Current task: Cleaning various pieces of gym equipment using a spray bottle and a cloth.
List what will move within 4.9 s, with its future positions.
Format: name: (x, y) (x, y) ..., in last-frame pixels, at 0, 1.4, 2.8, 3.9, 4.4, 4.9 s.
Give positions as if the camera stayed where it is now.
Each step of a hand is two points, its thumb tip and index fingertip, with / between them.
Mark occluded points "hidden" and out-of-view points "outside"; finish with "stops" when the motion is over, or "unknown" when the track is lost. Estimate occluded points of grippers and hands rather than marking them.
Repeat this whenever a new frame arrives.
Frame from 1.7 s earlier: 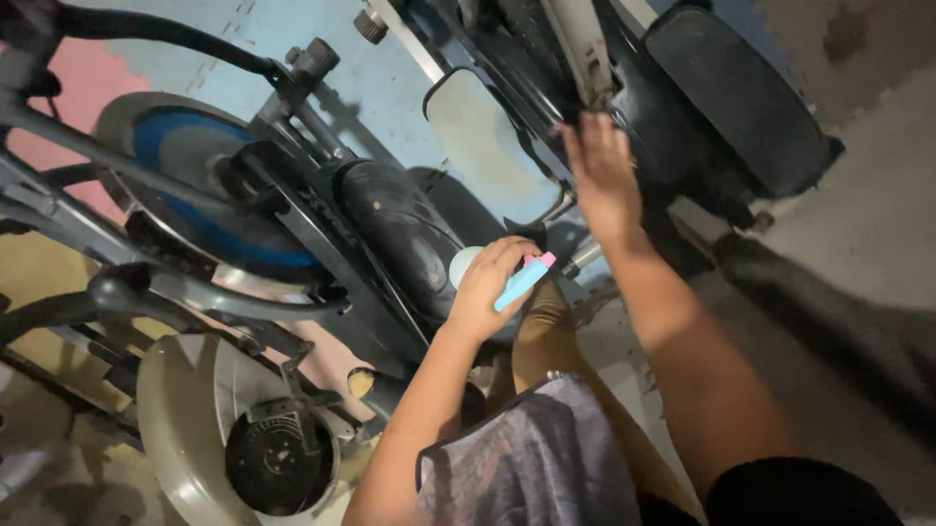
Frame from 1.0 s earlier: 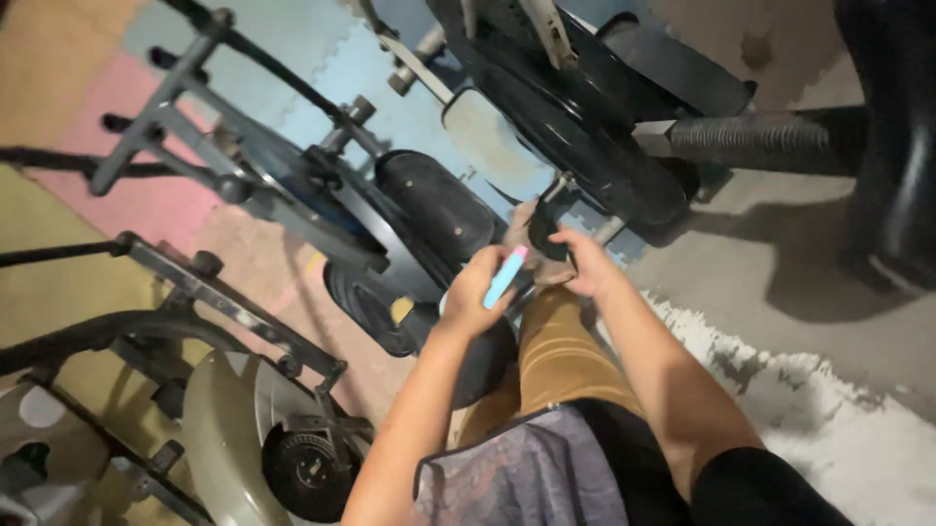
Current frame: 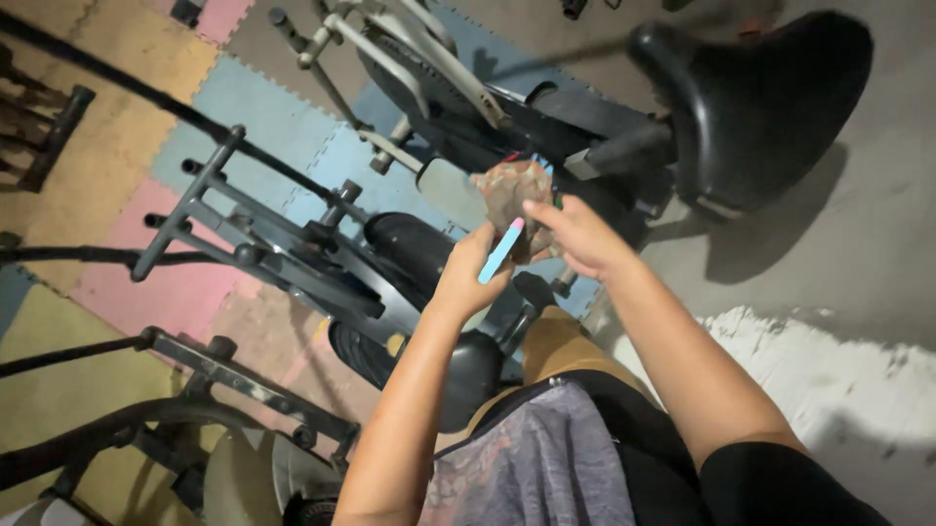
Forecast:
white spray bottle with blue and pink head: (499, 254) (528, 132) (454, 197) (505, 182) (512, 194) (520, 201)
black and brown patterned cloth: (516, 202) (559, 76) (506, 184) (557, 194) (592, 194) (627, 193)
left hand: (510, 259)/(501, 240) (540, 148)/(536, 118) (463, 201)/(458, 174) (514, 188)/(513, 163) (520, 202)/(523, 175) (530, 210)/(534, 184)
right hand: (530, 203)/(516, 203) (595, 28)/(546, 53) (514, 184)/(501, 176) (562, 234)/(552, 202) (622, 231)/(625, 235) (617, 199)/(628, 198)

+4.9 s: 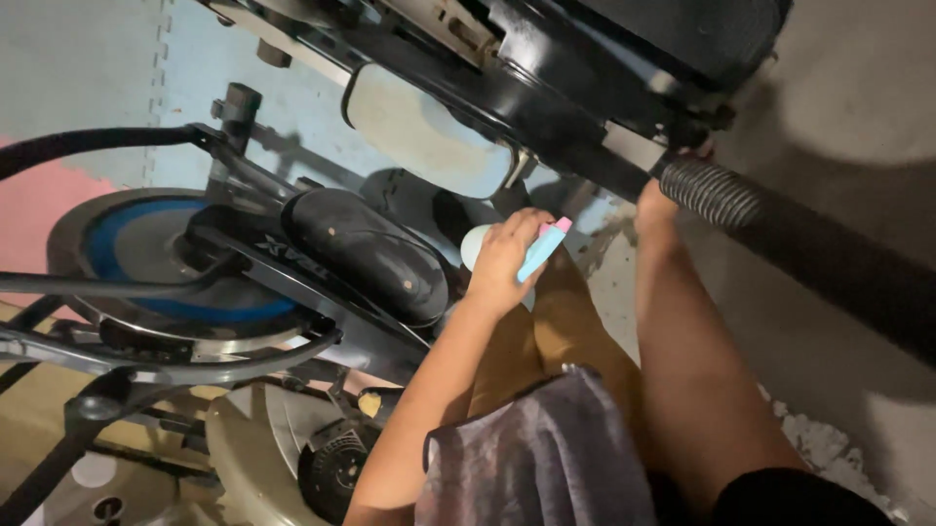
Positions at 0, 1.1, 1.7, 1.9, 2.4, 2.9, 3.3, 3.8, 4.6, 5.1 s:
white spray bottle with blue and pink head: (526, 250) (507, 243) (484, 247) (456, 242) (423, 236) (422, 227) stops
black and brown patterned cloth: (684, 142) (632, 92) (564, 48) (524, 59) (445, 161) (378, 123) (420, 141) (393, 106) (387, 111) (469, 153)
left hand: (542, 263)/(549, 221) (518, 250)/(524, 206) (495, 251)/(492, 210) (471, 246)/(463, 207) (438, 225)/(414, 200) (434, 217)/(412, 200) stops
right hand: (668, 157)/(683, 143) (585, 87)/(628, 68) (508, 87)/(516, 36) (506, 114)/(486, 86) (463, 142)/(455, 137) (393, 129)/(374, 125) (436, 162)/(421, 158) (405, 128)/(394, 120) (411, 126)/(391, 117) (485, 184)/(473, 174)

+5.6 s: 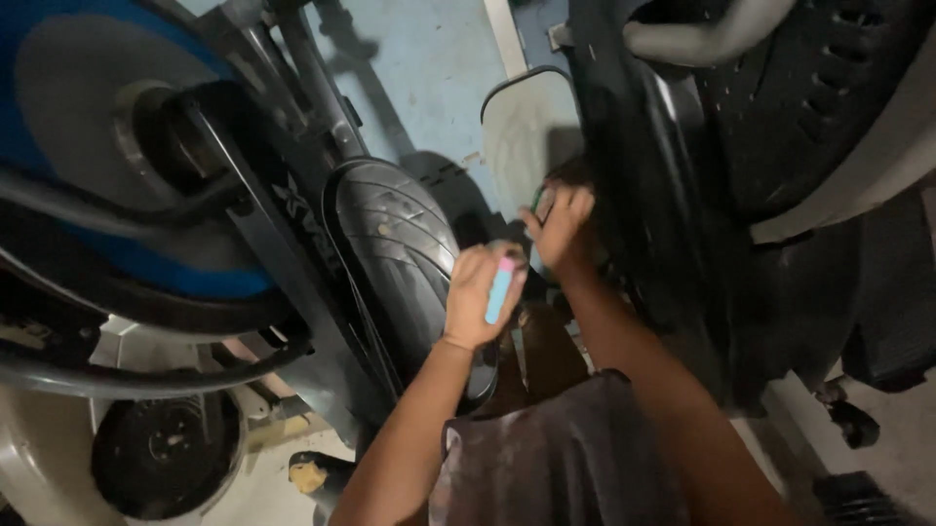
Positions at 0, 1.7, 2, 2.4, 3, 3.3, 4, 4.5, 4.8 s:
white spray bottle with blue and pink head: (499, 288) (468, 157) (460, 161) (455, 165) (533, 306) (556, 365) (573, 415) (674, 386) (688, 256)
black and brown patterned cloth: (559, 187) outside (514, 62) (524, 50) (586, 116) (610, 142) (693, 175) (734, 287) outside
left hand: (521, 275)/(515, 247) (472, 175)/(454, 111) (468, 169)/(451, 120) (477, 160)/(454, 125) (559, 294)/(544, 257) (588, 365)/(572, 325) (594, 409)/(608, 373) (701, 377)/(770, 333) (704, 255)/(799, 189)
right hand: (534, 208)/(563, 187) outside (538, 62)/(514, 59) (542, 61)/(535, 46) (573, 40)/(580, 6) (593, 172)/(583, 151) (700, 244)/(664, 210) (730, 300)/(741, 272) outside

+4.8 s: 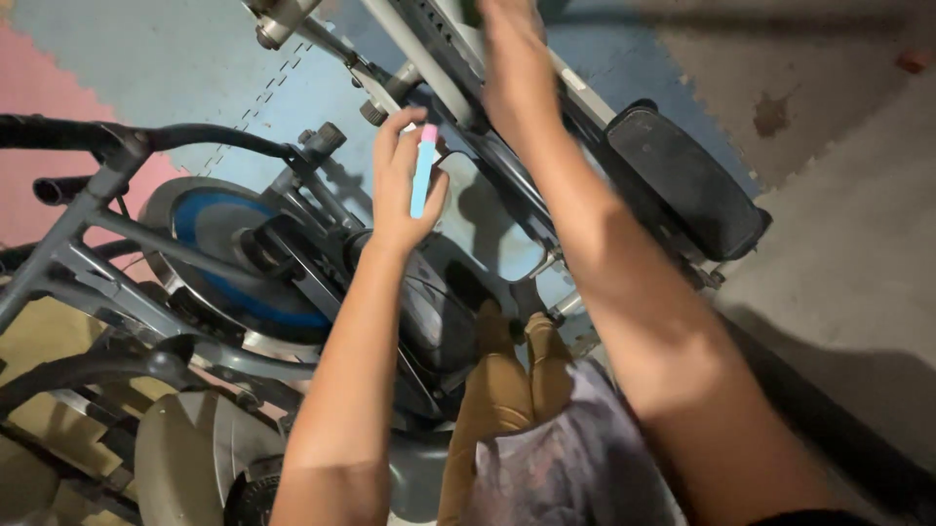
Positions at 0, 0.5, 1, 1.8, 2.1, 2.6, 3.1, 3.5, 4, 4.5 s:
white spray bottle with blue and pink head: (423, 172) (456, 112) (461, 113) (463, 114) (452, 112) (452, 109) (456, 108) (472, 140) (521, 264) (522, 254)
black and brown patterned cloth: (490, 12) (531, 113) (596, 173) (512, 2) (555, 91) (573, 116) (570, 104) (665, 224) (547, 215) (576, 225)
left hand: (435, 173)/(431, 141) (459, 110)/(436, 40) (470, 125)/(431, 45) (467, 124)/(435, 49) (462, 118)/(435, 47) (464, 120)/(432, 47) (466, 116)/(436, 44) (483, 152)/(455, 77) (537, 273)/(530, 240) (523, 272)/(532, 237)
right hand: (495, 33)/outside (531, 168)/(516, 120) (602, 177)/(600, 167) (530, 47)/(496, 20) (568, 95)/(551, 82) (571, 142)/(582, 108) (570, 122)/(574, 108) (647, 224)/(660, 232) (577, 217)/(555, 202) (616, 224)/(567, 227)

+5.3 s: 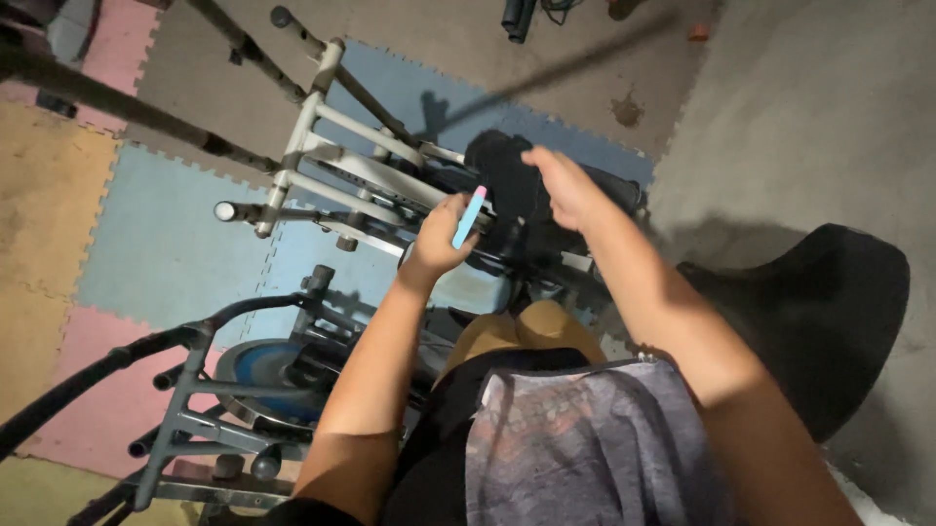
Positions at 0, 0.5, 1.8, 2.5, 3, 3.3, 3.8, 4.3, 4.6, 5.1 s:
white spray bottle with blue and pink head: (468, 219) (487, 196) (517, 224) (518, 196) (503, 200) stops
black and brown patterned cloth: (507, 175) (531, 149) (547, 187) (538, 196) (553, 183) (514, 192) (609, 192) (513, 181) (546, 170) (610, 234)
left hand: (475, 233)/(475, 200) (494, 203)/(492, 169) (536, 223)/(528, 206) (529, 202)/(527, 171) (516, 199)/(512, 177) stops
right hand: (528, 155)/(529, 156) (540, 131)/(536, 125) (561, 172)/(545, 181) (540, 229)/(535, 212) (549, 207)/(548, 193) (516, 209)/(502, 196) (611, 194)/(610, 199) (513, 196)/(501, 195) (559, 196)/(538, 183) (616, 256)/(624, 257)

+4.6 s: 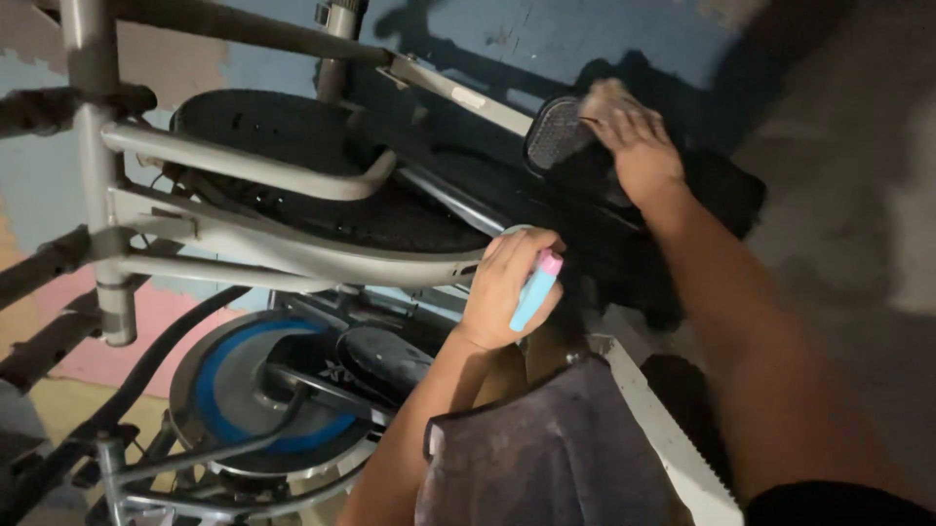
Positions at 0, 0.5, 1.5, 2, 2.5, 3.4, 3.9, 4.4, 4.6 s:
white spray bottle with blue and pink head: (532, 286) (527, 301) (517, 305) (524, 307) (499, 340) (328, 445) (307, 440) (268, 466) (254, 471)
black and brown patterned cloth: (607, 105) (689, 207) (711, 213) (548, 134) (675, 175) (277, 254) (318, 321) (195, 231) (47, 181)
left hand: (551, 287)/(551, 244) (551, 301)/(547, 259) (541, 303)/(537, 263) (547, 307)/(544, 262) (518, 339)/(509, 298) (340, 432)/(317, 409) (326, 435)/(291, 416) (289, 463)/(246, 443) (272, 464)/(225, 439)
right hand: (621, 154)/(591, 128) (689, 245)/(701, 247) (729, 253)/(733, 232) (549, 144)/(548, 129) (609, 183)/(606, 175) (337, 287)/(293, 271) (318, 325)/(323, 308) (238, 257)/(218, 226) (89, 216)/(44, 213)

